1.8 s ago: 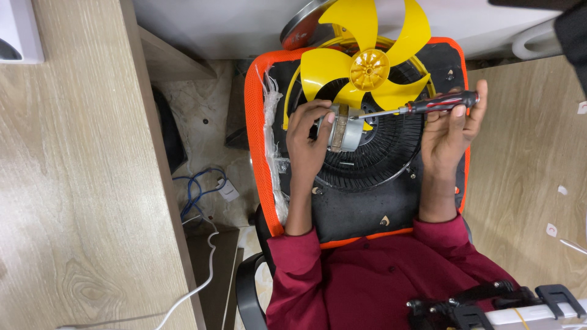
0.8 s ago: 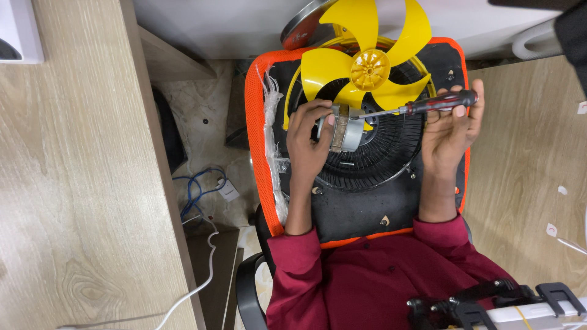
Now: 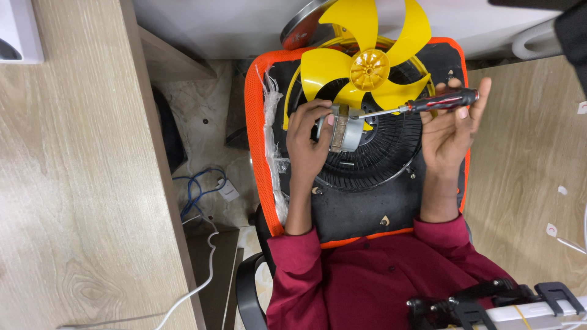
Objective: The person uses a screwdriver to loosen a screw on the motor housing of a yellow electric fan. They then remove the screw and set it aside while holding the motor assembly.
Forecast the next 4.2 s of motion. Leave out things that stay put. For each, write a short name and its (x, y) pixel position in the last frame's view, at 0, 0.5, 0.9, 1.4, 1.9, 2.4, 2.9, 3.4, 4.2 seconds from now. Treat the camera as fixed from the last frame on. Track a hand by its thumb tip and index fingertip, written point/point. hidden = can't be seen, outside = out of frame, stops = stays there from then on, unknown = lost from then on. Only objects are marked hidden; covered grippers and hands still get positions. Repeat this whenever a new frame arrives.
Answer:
right hand: (459, 113)/(484, 87) (453, 107)/(487, 82) (456, 113)/(483, 85) (466, 114)/(487, 88) (460, 115)/(481, 85) (468, 117)/(479, 92) (466, 111)/(474, 92) (464, 124)/(488, 101) (460, 113)/(481, 91)

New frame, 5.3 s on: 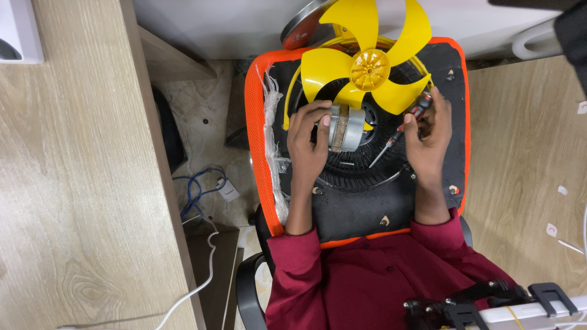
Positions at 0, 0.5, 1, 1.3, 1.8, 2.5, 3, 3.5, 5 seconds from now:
red and black screwdriver: (404, 127) (440, 111) (420, 112) (420, 111) (419, 110) (408, 131) (404, 118) stops
left hand: (327, 116)/(329, 111) (325, 117)/(329, 111) (325, 116)/(327, 110) (324, 117)/(327, 111) (325, 117)/(328, 111) (330, 119)/(331, 112) (327, 120)/(330, 112) (329, 119)/(331, 111) (380, 136)/(383, 124)
right hand: (408, 117)/(431, 89) (471, 106)/(506, 89) (447, 112)/(475, 92) (449, 112)/(475, 93) (446, 112)/(472, 93) (414, 118)/(455, 92) (396, 122)/(423, 98) (350, 122)/(351, 112) (409, 130)/(410, 125)

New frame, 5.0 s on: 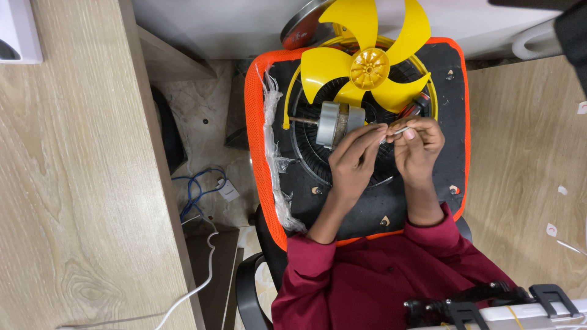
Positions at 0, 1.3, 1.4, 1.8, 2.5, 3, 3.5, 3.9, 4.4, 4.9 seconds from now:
long silver screw: (398, 132) (388, 141) (388, 141) (389, 145) (382, 145) (382, 145) (378, 149) (373, 151) (371, 151) (367, 151)
left hand: (380, 135)/(383, 124) (376, 146)/(381, 140) (375, 146)/(381, 140) (377, 149)/(383, 144) (379, 150)/(375, 139) (375, 150)/(365, 139) (373, 153)/(359, 139) (365, 155)/(357, 148) (362, 155)/(353, 147) (362, 154)/(351, 144)
right hand: (409, 129)/(410, 125) (393, 141)/(386, 138) (394, 142)/(386, 139) (402, 142)/(388, 148) (387, 142)/(388, 141) (388, 148)/(385, 136) (382, 155)/(381, 143) (388, 161)/(383, 139) (372, 156)/(379, 138) (368, 149)/(375, 147)

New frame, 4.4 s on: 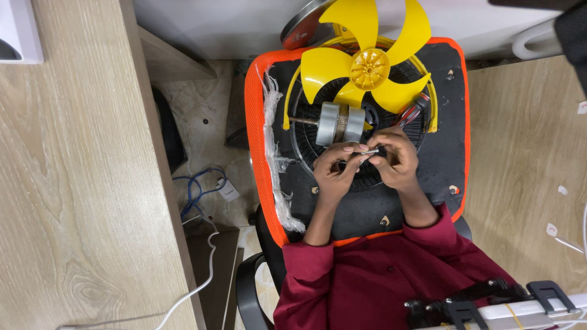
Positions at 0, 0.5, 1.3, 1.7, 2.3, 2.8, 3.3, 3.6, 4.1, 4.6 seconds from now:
left hand: (362, 156)/(353, 148) (362, 155)/(351, 144) (367, 155)/(357, 145) (366, 155)/(349, 140) (363, 153)/(342, 135) (364, 154)/(346, 138) (362, 154)/(351, 145) stops
right hand: (372, 157)/(379, 139) (368, 150)/(374, 148) (376, 156)/(378, 145) (384, 150)/(380, 137) (371, 153)/(371, 142) (368, 149)/(370, 144) (369, 152)/(372, 145) (373, 147)/(370, 144) (376, 148)/(369, 146) (372, 150)/(367, 149)

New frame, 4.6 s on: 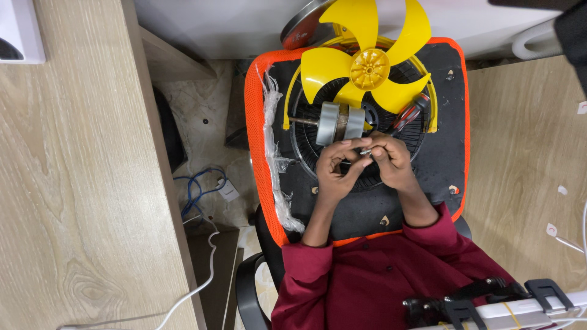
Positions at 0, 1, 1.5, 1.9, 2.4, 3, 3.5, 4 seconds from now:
silver fan motor: (340, 125) (340, 125) (340, 125) (340, 125) (339, 126) (348, 130) (354, 123) (349, 128)
left hand: (366, 161)/(349, 141) (374, 162)/(358, 141) (357, 155)/(355, 152) (343, 156)/(343, 157) (347, 143)/(317, 132) (314, 151)/(325, 137) (345, 145)/(335, 131) (366, 148)/(345, 136)
right hand: (372, 150)/(367, 149) (379, 153)/(371, 153) (378, 146)/(373, 140) (370, 153)/(369, 142) (412, 112)/(433, 94) (369, 142)/(367, 111) (361, 146)/(380, 118) (360, 153)/(373, 121)

